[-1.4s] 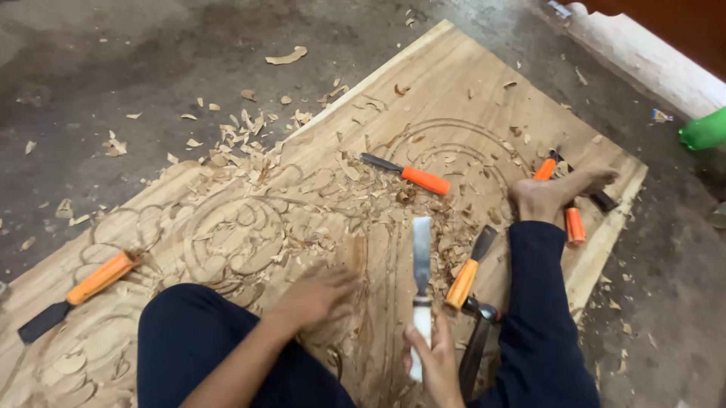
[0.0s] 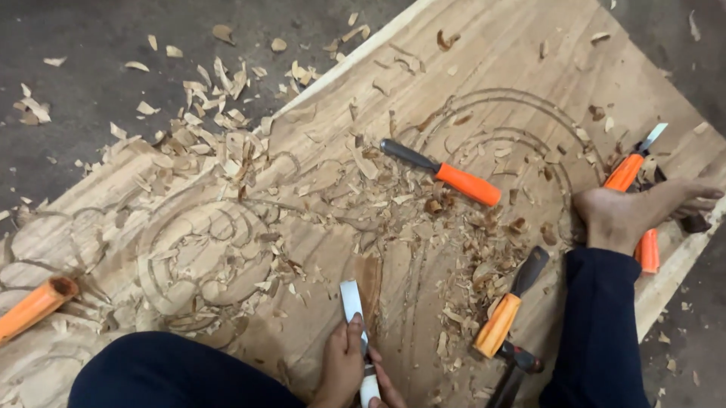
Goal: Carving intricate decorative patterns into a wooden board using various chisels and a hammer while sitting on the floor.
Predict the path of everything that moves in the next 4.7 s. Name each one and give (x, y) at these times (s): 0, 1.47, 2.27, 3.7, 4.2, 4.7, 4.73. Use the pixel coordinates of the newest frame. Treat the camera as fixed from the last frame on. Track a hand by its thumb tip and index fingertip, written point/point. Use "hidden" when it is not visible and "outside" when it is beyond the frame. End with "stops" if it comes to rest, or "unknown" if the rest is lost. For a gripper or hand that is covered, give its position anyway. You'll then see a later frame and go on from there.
white-handled flat chisel: (362, 351) (372, 345) (377, 358) (372, 369) (368, 359) (376, 344) (381, 334)
left hand: (355, 317)/(368, 334) (362, 283)/(374, 299) (371, 315)/(383, 335) (370, 304)/(379, 333) (370, 301)/(381, 329) (373, 296)/(382, 310) (380, 300)/(388, 312)
right hand: (375, 393)/(374, 359) outside/(401, 398) (377, 406)/(385, 362) unknown

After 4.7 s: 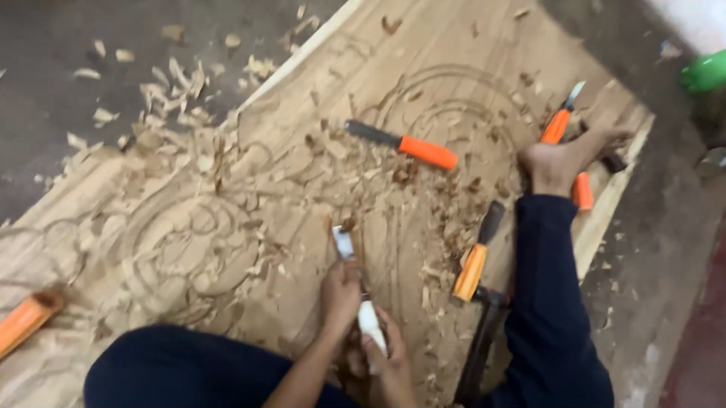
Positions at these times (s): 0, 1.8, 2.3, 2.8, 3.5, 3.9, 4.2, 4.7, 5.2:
white-handled flat chisel: (362, 295) (384, 303) (379, 298) (391, 295) (415, 291) (429, 295) (422, 293) (376, 323) (373, 323)
left hand: (357, 265)/(365, 275) (371, 270)/(383, 291) (371, 262)/(380, 277) (375, 261)/(385, 273) (400, 265)/(420, 278) (365, 237)/(354, 219) (310, 181)/(289, 176) (364, 285)/(365, 295) (362, 282)/(364, 291)

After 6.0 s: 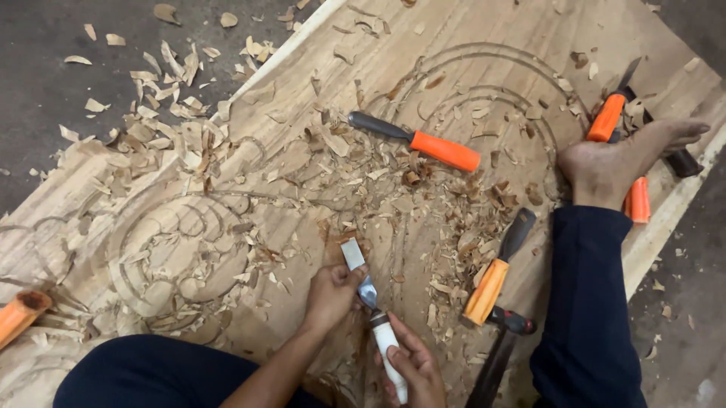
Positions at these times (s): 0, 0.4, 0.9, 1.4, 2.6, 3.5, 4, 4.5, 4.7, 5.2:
white-handled flat chisel: (375, 314) (379, 300) (432, 306) (370, 323) (358, 280) (358, 334) (359, 333) (363, 318) (356, 345) (369, 356)
left hand: (365, 269)/(367, 284) (365, 256)/(368, 272) (368, 292)/(354, 270) (363, 287)/(365, 295) (347, 260)/(354, 267) (356, 296)/(351, 303) (358, 291)/(353, 297) (353, 276)/(347, 280) (357, 302)/(354, 307) (366, 307)/(356, 314)
right hand: (389, 352)/(390, 317) (395, 335)/(395, 302) (439, 350)/(449, 309) (377, 359)/(383, 329) (372, 325)/(377, 290) (361, 374)/(369, 342) (366, 376)/(370, 342) (367, 363)/(379, 321) (361, 391)/(370, 352) (375, 399)/(379, 363)

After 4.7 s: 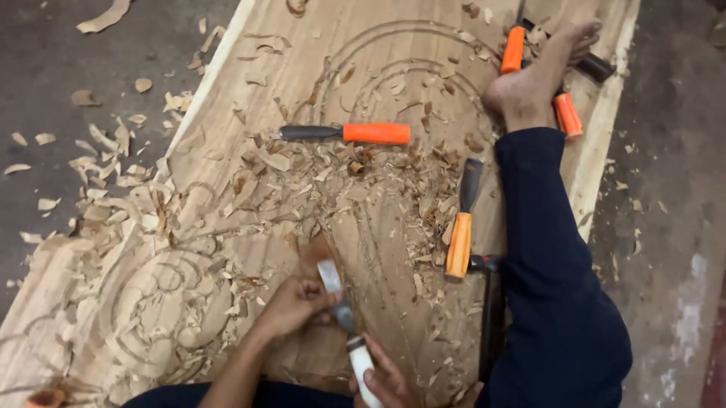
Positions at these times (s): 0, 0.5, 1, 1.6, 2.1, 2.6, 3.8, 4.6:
white-handled flat chisel: (353, 337) (368, 342) (357, 330) (368, 331) (369, 333) (369, 322) (394, 294) (369, 297)
left hand: (339, 298)/(339, 303) (351, 299)/(344, 309) (337, 279)/(335, 291) (348, 278)/(342, 291) (348, 284)/(340, 294) (352, 272)/(347, 284) (315, 240)/(321, 232) (349, 266)/(352, 273)
right hand: (371, 376)/(371, 339) (384, 378)/(381, 346) (370, 364)/(372, 332) (379, 365)/(376, 336) (377, 369)/(377, 339) (381, 362)/(379, 331) (397, 334)/(405, 298) (387, 330)/(381, 301)

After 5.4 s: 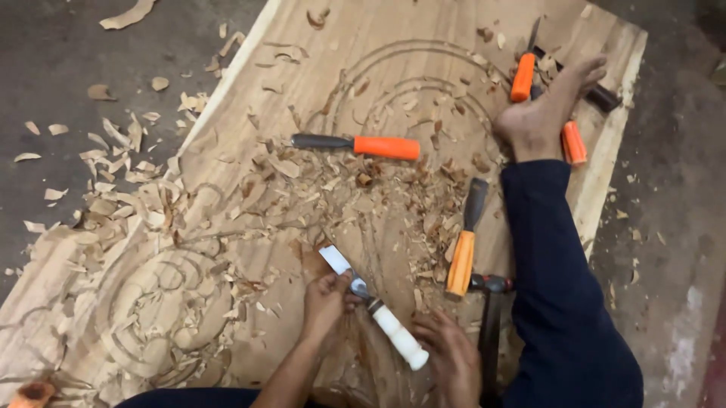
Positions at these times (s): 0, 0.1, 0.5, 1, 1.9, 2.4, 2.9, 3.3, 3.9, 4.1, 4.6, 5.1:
white-handled flat chisel: (371, 301) (372, 296) (372, 301) (429, 275) (363, 302) (371, 294) (376, 293) (372, 290) (407, 273) (385, 309) (360, 306) (353, 331)
left hand: (349, 270)/(356, 280) (350, 265)/(357, 277) (344, 258)/(353, 268) (330, 254)/(326, 236) (310, 253)/(302, 253) (346, 269)/(354, 277) (347, 266)/(354, 275) (344, 265)/(351, 275) (370, 289)/(374, 294) (352, 286)/(358, 290) (338, 273)/(339, 284) (343, 303)/(335, 314)
right hand: (431, 322)/(418, 303) (453, 314)/(433, 300) (455, 314)/(425, 300) (448, 312)/(427, 294) (387, 331)/(383, 302) (392, 316)/(384, 293) (420, 304)/(404, 291) (490, 317)/(449, 308) (412, 326)/(421, 282) (396, 347)/(404, 308) (379, 329)/(374, 302) (358, 373)/(365, 339)

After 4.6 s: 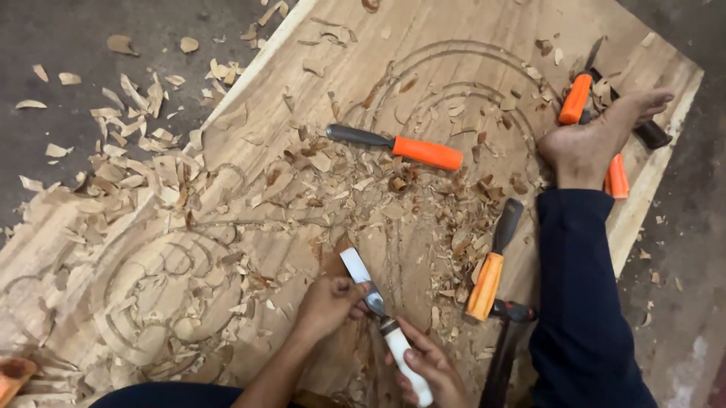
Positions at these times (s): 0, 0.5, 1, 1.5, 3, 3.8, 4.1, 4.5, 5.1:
white-handled flat chisel: (385, 321) (373, 346) (349, 342) (349, 336) (390, 327) (391, 319) (422, 312) (383, 325) (390, 313)
left hand: (364, 283)/(363, 294) (371, 319)/(358, 327) (356, 319)/(343, 329) (356, 314)/(342, 324) (366, 286)/(370, 294) (368, 288)/(379, 299) (322, 269)/(323, 249) (359, 284)/(363, 296) (359, 272)/(366, 286)
right hand: (405, 350)/(398, 318) (371, 389)/(381, 353) (334, 392)/(362, 348) (347, 387)/(366, 336) (433, 348)/(408, 329) (402, 365)/(405, 330) (426, 356)/(433, 313) (410, 356)/(395, 324) (421, 339)/(406, 313)

